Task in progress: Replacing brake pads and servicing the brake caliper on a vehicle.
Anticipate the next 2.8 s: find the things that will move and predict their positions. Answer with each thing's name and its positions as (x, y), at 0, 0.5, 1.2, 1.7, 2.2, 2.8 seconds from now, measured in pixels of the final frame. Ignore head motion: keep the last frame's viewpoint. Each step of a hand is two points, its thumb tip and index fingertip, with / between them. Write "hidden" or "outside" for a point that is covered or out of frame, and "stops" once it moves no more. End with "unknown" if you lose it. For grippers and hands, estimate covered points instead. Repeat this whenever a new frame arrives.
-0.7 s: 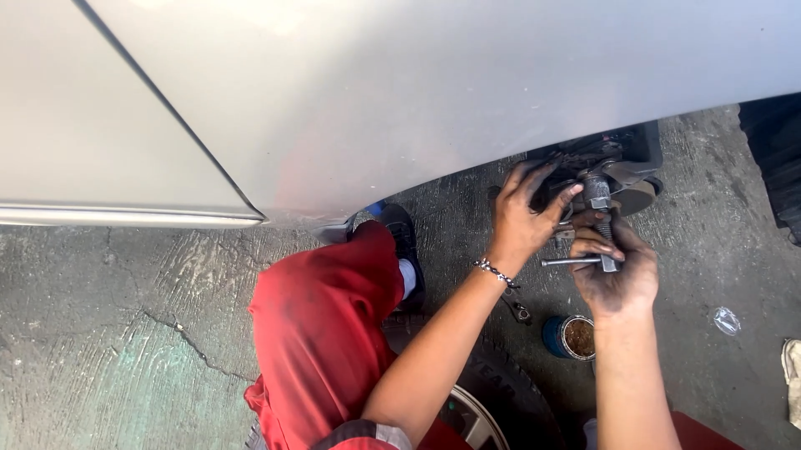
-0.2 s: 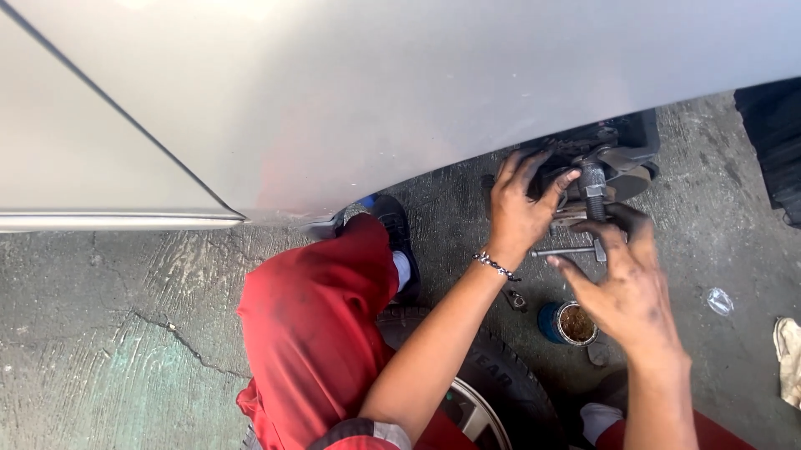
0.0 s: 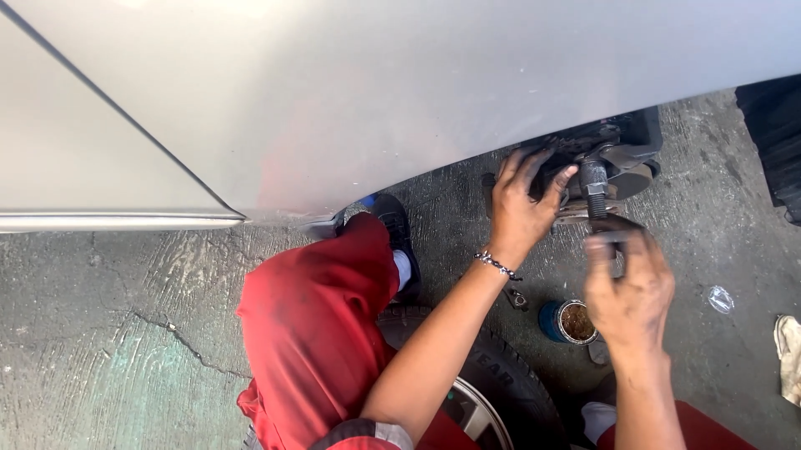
metal brake piston compressor tool with T-handle: (597, 206) (600, 211) (601, 206) (599, 193) (606, 199) (622, 222)
left hand: (572, 172)/(548, 151) (566, 171)/(550, 153) (555, 166)/(547, 154) (556, 166)/(551, 159) (556, 166)/(553, 161) (567, 170)/(560, 148)
right hand: (579, 245)/(598, 228) (633, 235)/(597, 247) (609, 221)/(585, 218) (570, 237)/(611, 206) (544, 255)/(556, 251) (642, 231)/(637, 203)

